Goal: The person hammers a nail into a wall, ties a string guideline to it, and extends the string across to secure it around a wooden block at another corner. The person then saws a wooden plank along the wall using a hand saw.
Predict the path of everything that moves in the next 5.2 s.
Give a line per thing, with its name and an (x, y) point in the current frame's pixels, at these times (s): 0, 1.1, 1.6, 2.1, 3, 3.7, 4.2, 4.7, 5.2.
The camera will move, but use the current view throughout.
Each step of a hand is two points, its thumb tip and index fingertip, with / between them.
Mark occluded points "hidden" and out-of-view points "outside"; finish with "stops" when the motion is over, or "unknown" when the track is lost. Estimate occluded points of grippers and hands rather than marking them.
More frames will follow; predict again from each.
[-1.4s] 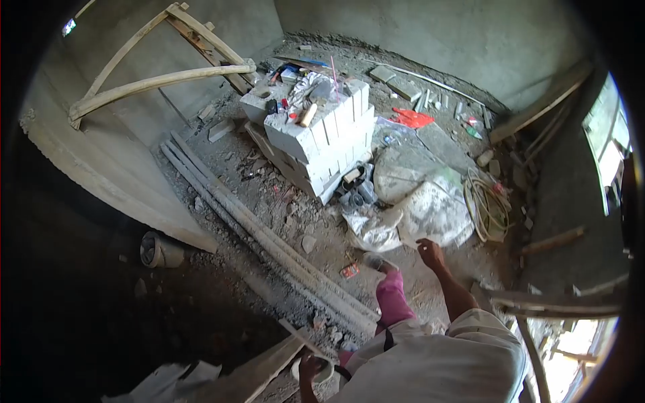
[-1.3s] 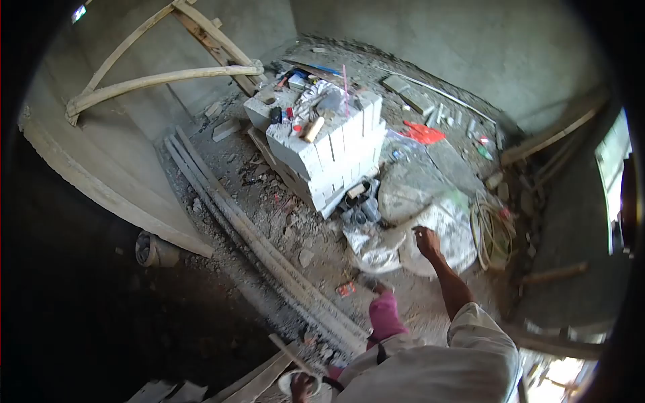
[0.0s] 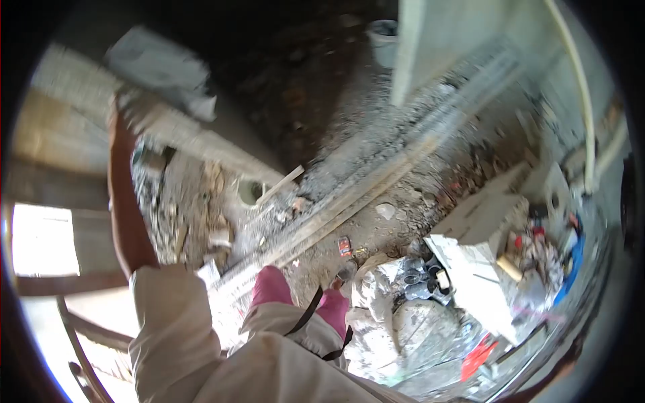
hand saw with wooden handle: hidden (268, 237) (290, 210) (286, 214) (288, 218) stops
left hand: (113, 99)/(130, 98) (231, 256)/(228, 256) (265, 201)/(259, 193) (267, 193)/(265, 195) (268, 198)/(263, 196) stops
right hand: (582, 338)/(594, 333) (288, 270)/(296, 269) (304, 236)/(311, 229) (302, 237)/(306, 236) (299, 245)/(305, 244) (299, 245)/(304, 244) (301, 247)/(306, 247) (300, 244)/(303, 246) (298, 243)/(301, 245)

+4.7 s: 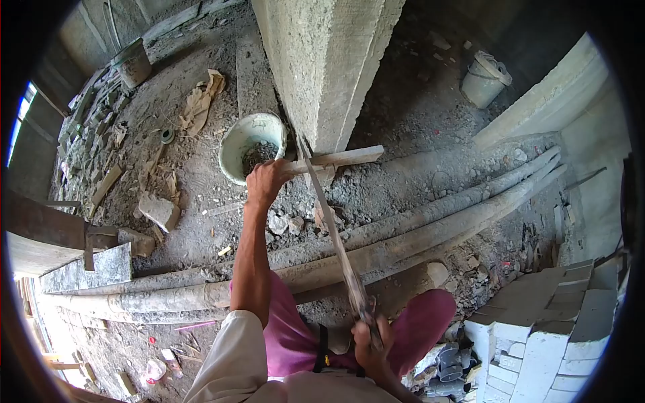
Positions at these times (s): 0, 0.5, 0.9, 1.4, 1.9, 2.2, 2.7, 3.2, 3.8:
hand saw with wooden handle: (339, 247) (338, 246) (337, 246) (331, 229) (327, 220) (335, 242) (329, 223) (324, 217) (333, 232)
right hand: (363, 325)/(363, 329) (354, 319)/(359, 323) (355, 325)/(360, 327) (346, 304)/(352, 308) (341, 286)/(347, 294) (351, 317)/(357, 320) (344, 294)/(348, 291) (340, 288)/(345, 291) (351, 309)/(355, 308)

